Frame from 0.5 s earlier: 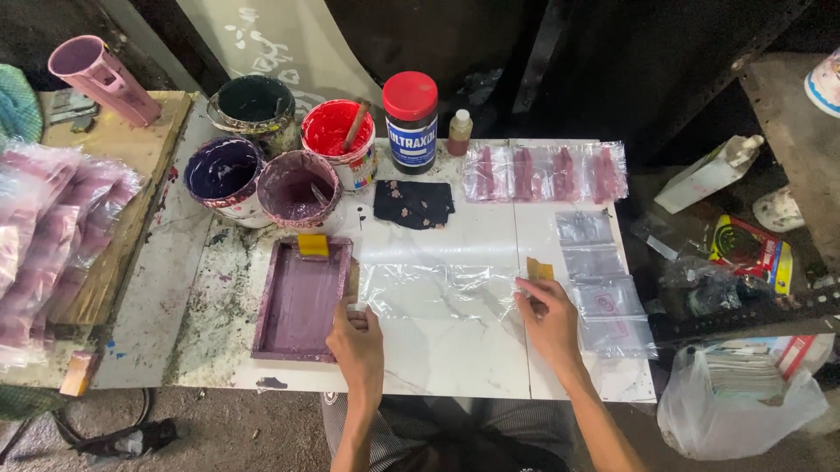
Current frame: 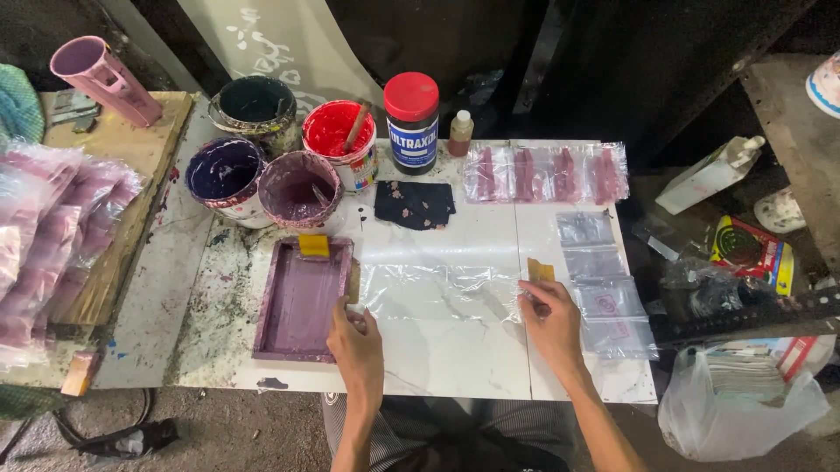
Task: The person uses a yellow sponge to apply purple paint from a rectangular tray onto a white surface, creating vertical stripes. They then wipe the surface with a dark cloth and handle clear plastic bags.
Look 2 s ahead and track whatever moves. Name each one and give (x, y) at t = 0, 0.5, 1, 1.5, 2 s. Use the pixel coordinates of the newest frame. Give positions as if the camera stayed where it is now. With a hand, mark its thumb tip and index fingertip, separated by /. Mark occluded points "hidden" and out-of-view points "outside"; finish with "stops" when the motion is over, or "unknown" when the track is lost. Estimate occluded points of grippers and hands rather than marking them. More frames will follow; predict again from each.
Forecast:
left hand: (367, 315)/(347, 296) (412, 300)/(401, 271) (408, 300)/(401, 272) (417, 300)/(400, 272) (449, 301)/(431, 272)

